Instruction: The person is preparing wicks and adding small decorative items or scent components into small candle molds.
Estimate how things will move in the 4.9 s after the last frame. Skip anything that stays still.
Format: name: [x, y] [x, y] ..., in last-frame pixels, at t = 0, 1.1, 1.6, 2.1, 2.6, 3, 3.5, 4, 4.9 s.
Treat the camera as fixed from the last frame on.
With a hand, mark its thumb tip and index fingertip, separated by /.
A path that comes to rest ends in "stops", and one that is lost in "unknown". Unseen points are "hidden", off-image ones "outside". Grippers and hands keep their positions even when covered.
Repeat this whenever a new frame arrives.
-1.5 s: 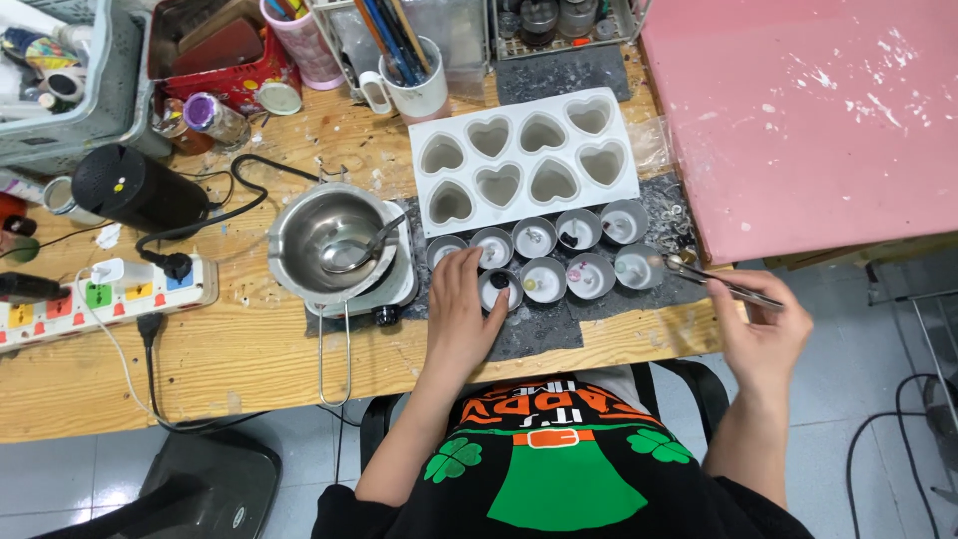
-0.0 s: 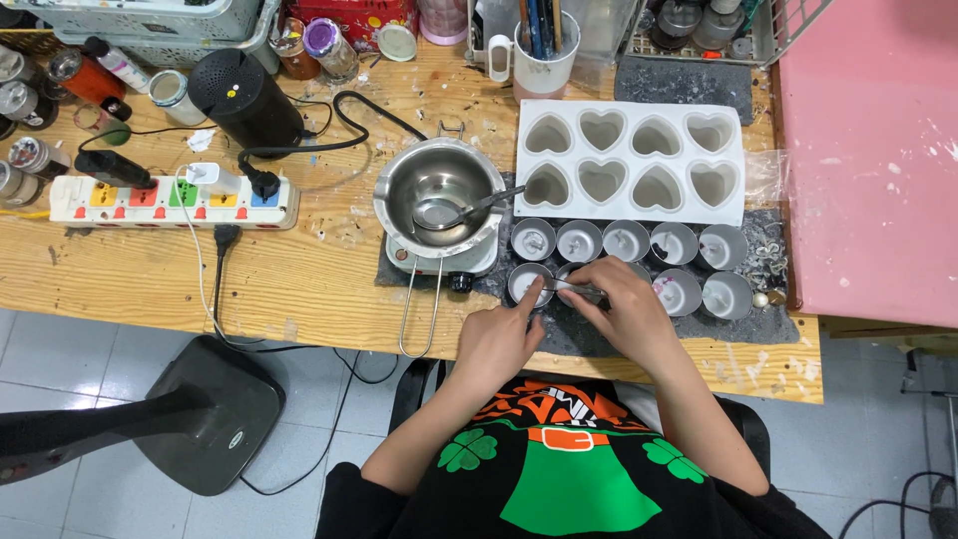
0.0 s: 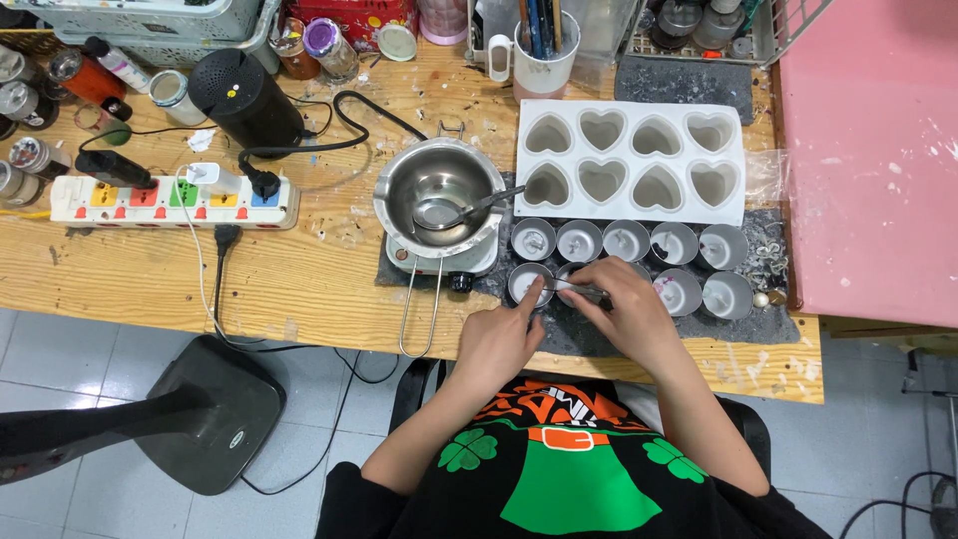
metal tweezers: [578, 289] [734, 308] [780, 316] [883, 335] [851, 332] [857, 332] [841, 313] [844, 325] [738, 252]
left hand: [539, 322]/[538, 276] [542, 327]/[540, 284] [541, 326]/[542, 283] [577, 315]/[577, 307] [619, 315]/[619, 308] [636, 325]/[643, 316] [632, 334]/[639, 325] [607, 329]/[618, 316] [573, 306]/[572, 273]
right hand: [566, 298]/[576, 283] [721, 312]/[734, 300] [767, 314]/[781, 307] [869, 334]/[889, 332] [839, 326]/[858, 322] [842, 323]/[858, 320] [839, 312]/[849, 314] [835, 316]/[857, 329] [735, 249]/[762, 240]

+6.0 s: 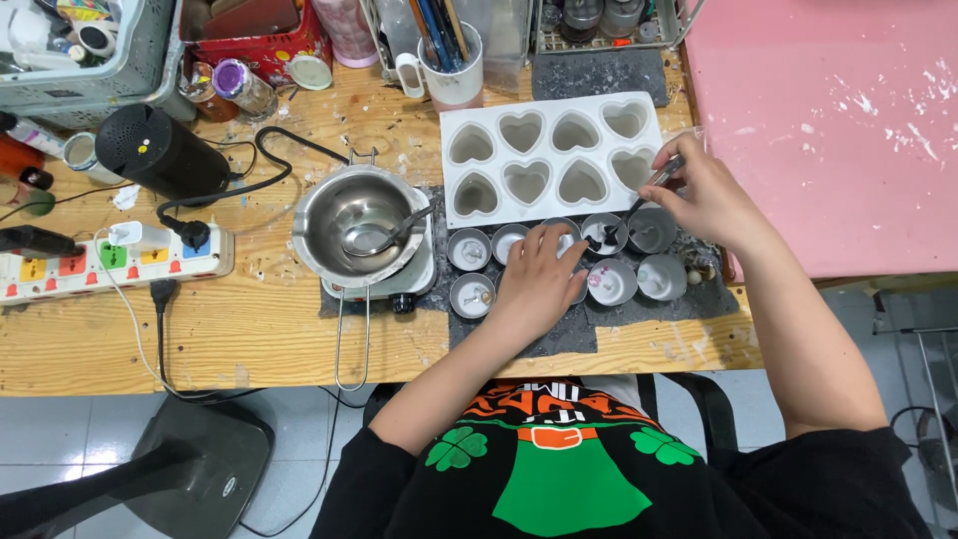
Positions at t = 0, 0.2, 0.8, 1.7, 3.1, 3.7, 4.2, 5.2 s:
metal tweezers: [650, 189] [645, 189] [652, 195] [650, 217] [671, 234] [644, 230] [644, 244] [822, 264]
left hand: [582, 278]/[580, 244] [596, 276]/[590, 242] [611, 261]/[602, 232] [598, 254]/[591, 223] [597, 258]/[598, 227] [598, 257]/[599, 231] [598, 259]/[602, 233] [600, 249]/[601, 237]
right hand: [643, 192]/[663, 165] [637, 195]/[657, 164] [652, 198]/[672, 169] [643, 221]/[666, 203] [671, 237]/[701, 230] [640, 234]/[666, 227] [639, 251]/[660, 253] [815, 272]/[863, 272]

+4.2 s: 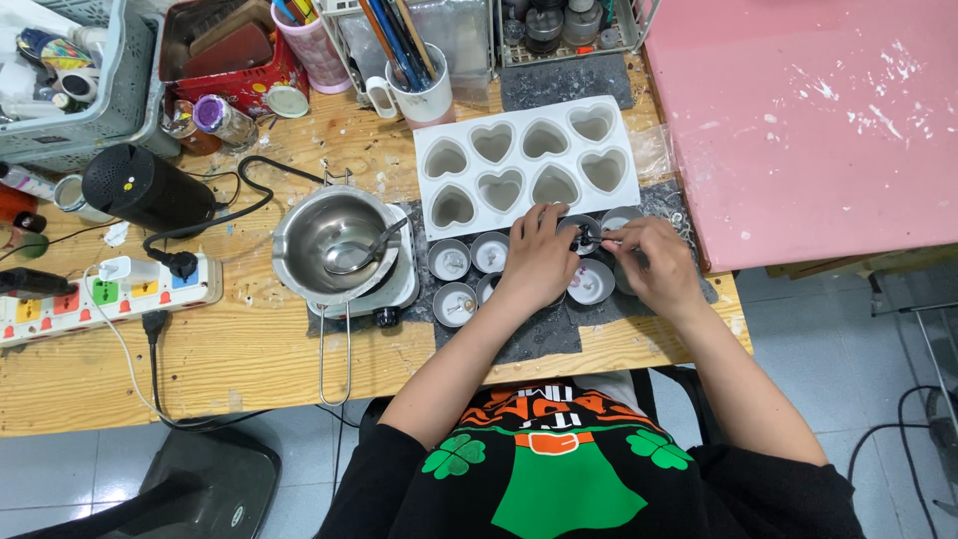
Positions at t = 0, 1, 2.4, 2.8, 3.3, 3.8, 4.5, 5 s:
metal tweezers: [611, 240] [785, 247] [757, 279] [748, 269] [708, 264] [709, 265] [699, 270] [675, 266]
left hand: [571, 257]/[573, 232] [573, 248]/[573, 236] [629, 263]/[619, 263] [631, 268]/[626, 258] [616, 267]/[611, 259] [614, 269]/[610, 258] [623, 285]/[627, 249] [629, 295]/[627, 259]
right hand: [607, 246]/[626, 246] [779, 255]/[824, 252] [745, 280]/[779, 277] [728, 271]/[755, 269] [705, 269]/[730, 271] [707, 271]/[734, 273] [708, 276]/[739, 279] [676, 272]/[704, 271]

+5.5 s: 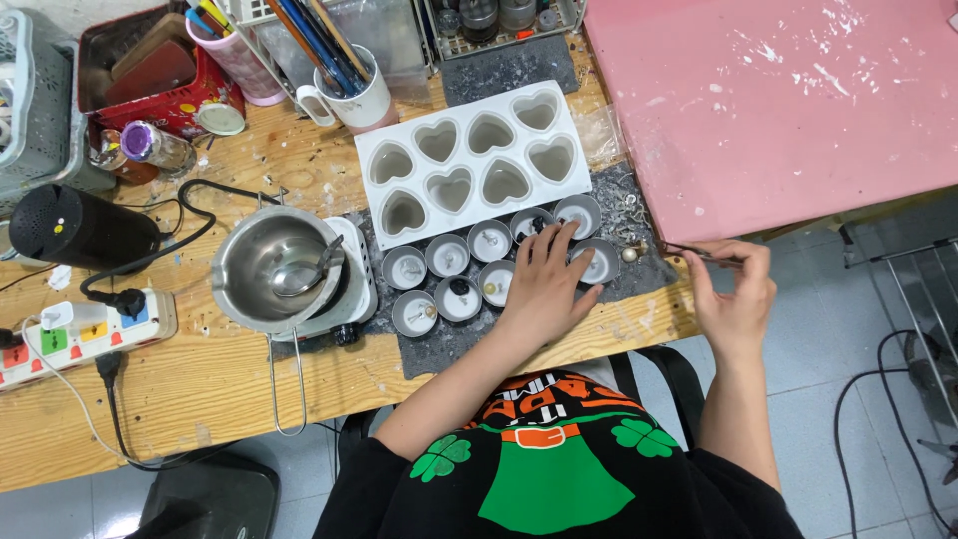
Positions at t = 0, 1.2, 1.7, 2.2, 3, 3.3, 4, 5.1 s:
metal tweezers: [700, 255] [622, 272] [599, 287] [661, 289] [694, 247] [701, 244] [738, 246] [555, 274]
left hand: [597, 291]/[587, 253] [594, 302]/[583, 248] [593, 310]/[586, 268] [601, 312]/[591, 280] [594, 303]/[590, 259] [594, 302]/[592, 261] [622, 319]/[620, 311] [595, 345]/[599, 328]
right hand: [688, 254]/[723, 251] [656, 273]/[684, 268] [646, 275]/[675, 268] [682, 271]/[716, 266] [661, 255]/[687, 253] [648, 261]/[671, 257] [683, 285]/[709, 279] [690, 260]/[706, 263]

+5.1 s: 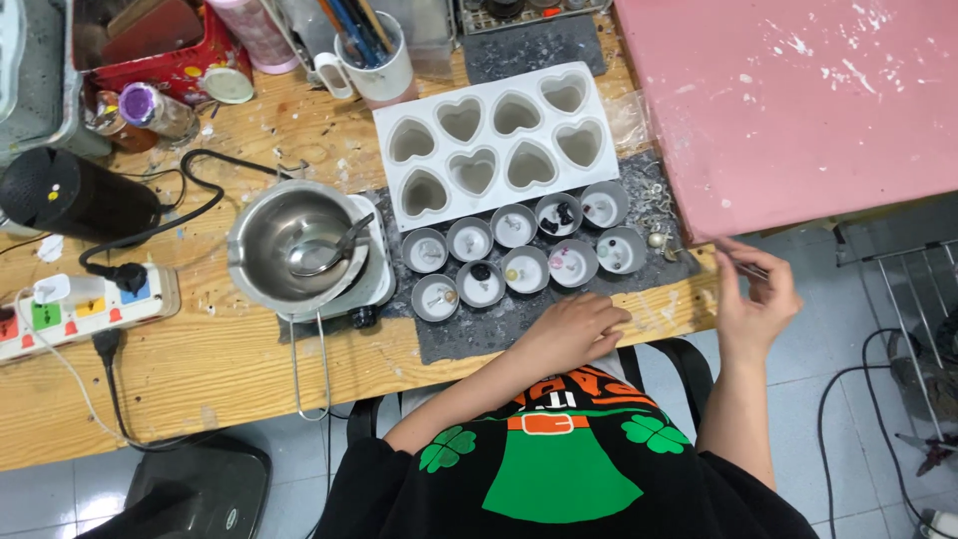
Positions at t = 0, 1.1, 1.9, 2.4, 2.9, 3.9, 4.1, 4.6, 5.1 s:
metal tweezers: [737, 260] [717, 199] stops
small clear zip bag: [630, 120] [625, 132] [621, 190] [639, 240] [641, 263] [619, 228] [620, 226] [631, 240] [627, 233]
round gold bead: [672, 253] [672, 253] hidden hidden hidden [676, 260] [675, 259] [731, 270] hidden
left hand: [620, 338]/[623, 321] [581, 235]/[580, 209] [635, 260]/[597, 166] [632, 267]/[632, 198] [646, 296]/[660, 227] [631, 250]/[629, 189] [631, 250]/[631, 187] [642, 270]/[642, 201] [639, 259]/[633, 191]
right hand: [719, 254]/[736, 259] [645, 149]/[646, 135] [649, 221]/[651, 206] [669, 261]/[679, 244] [678, 270]/[679, 255] [676, 265]/[686, 245] [674, 266]/[685, 249] [687, 238]/[689, 228] [658, 249]/[673, 243]

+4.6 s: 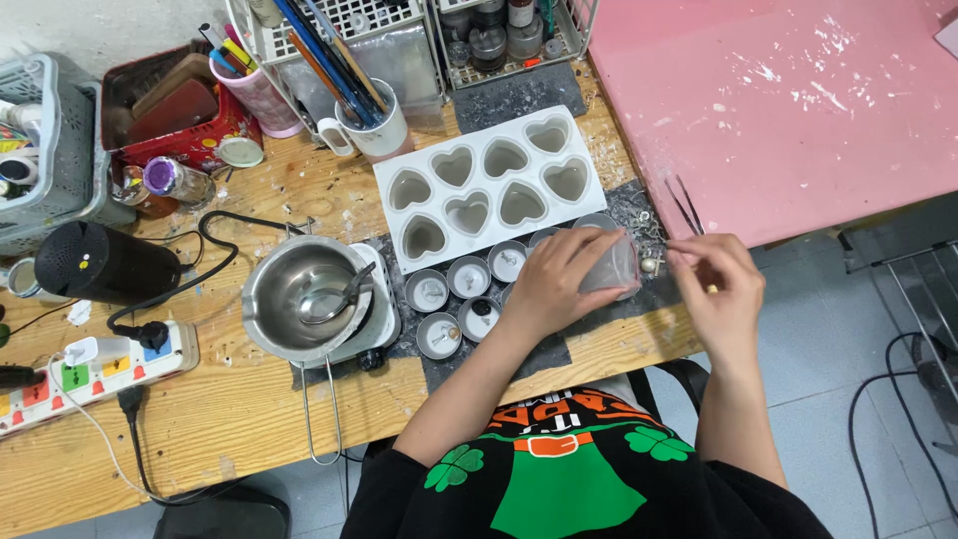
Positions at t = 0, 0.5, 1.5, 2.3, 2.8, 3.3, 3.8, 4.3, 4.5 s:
small clear zip bag: [611, 265] [606, 259] [602, 263] [601, 260] [599, 290] [591, 285] [661, 177] [627, 127] [614, 139]
left hand: [626, 292]/[618, 228] [621, 283]/[608, 219] [617, 287]/[605, 221] [620, 289]/[599, 221] [590, 267]/[591, 255] [584, 266]/[583, 259] [534, 241]/[531, 217] [531, 255]/[529, 242] [534, 255]/[531, 240]
right hand: [668, 259]/[668, 249] [645, 270]/[659, 264] [650, 276]/[660, 262] [618, 268]/[633, 228] [617, 273]/[615, 258] [602, 265]/[607, 262] [700, 135]/[698, 139] [656, 118]/[670, 100] [647, 129]/[653, 116]

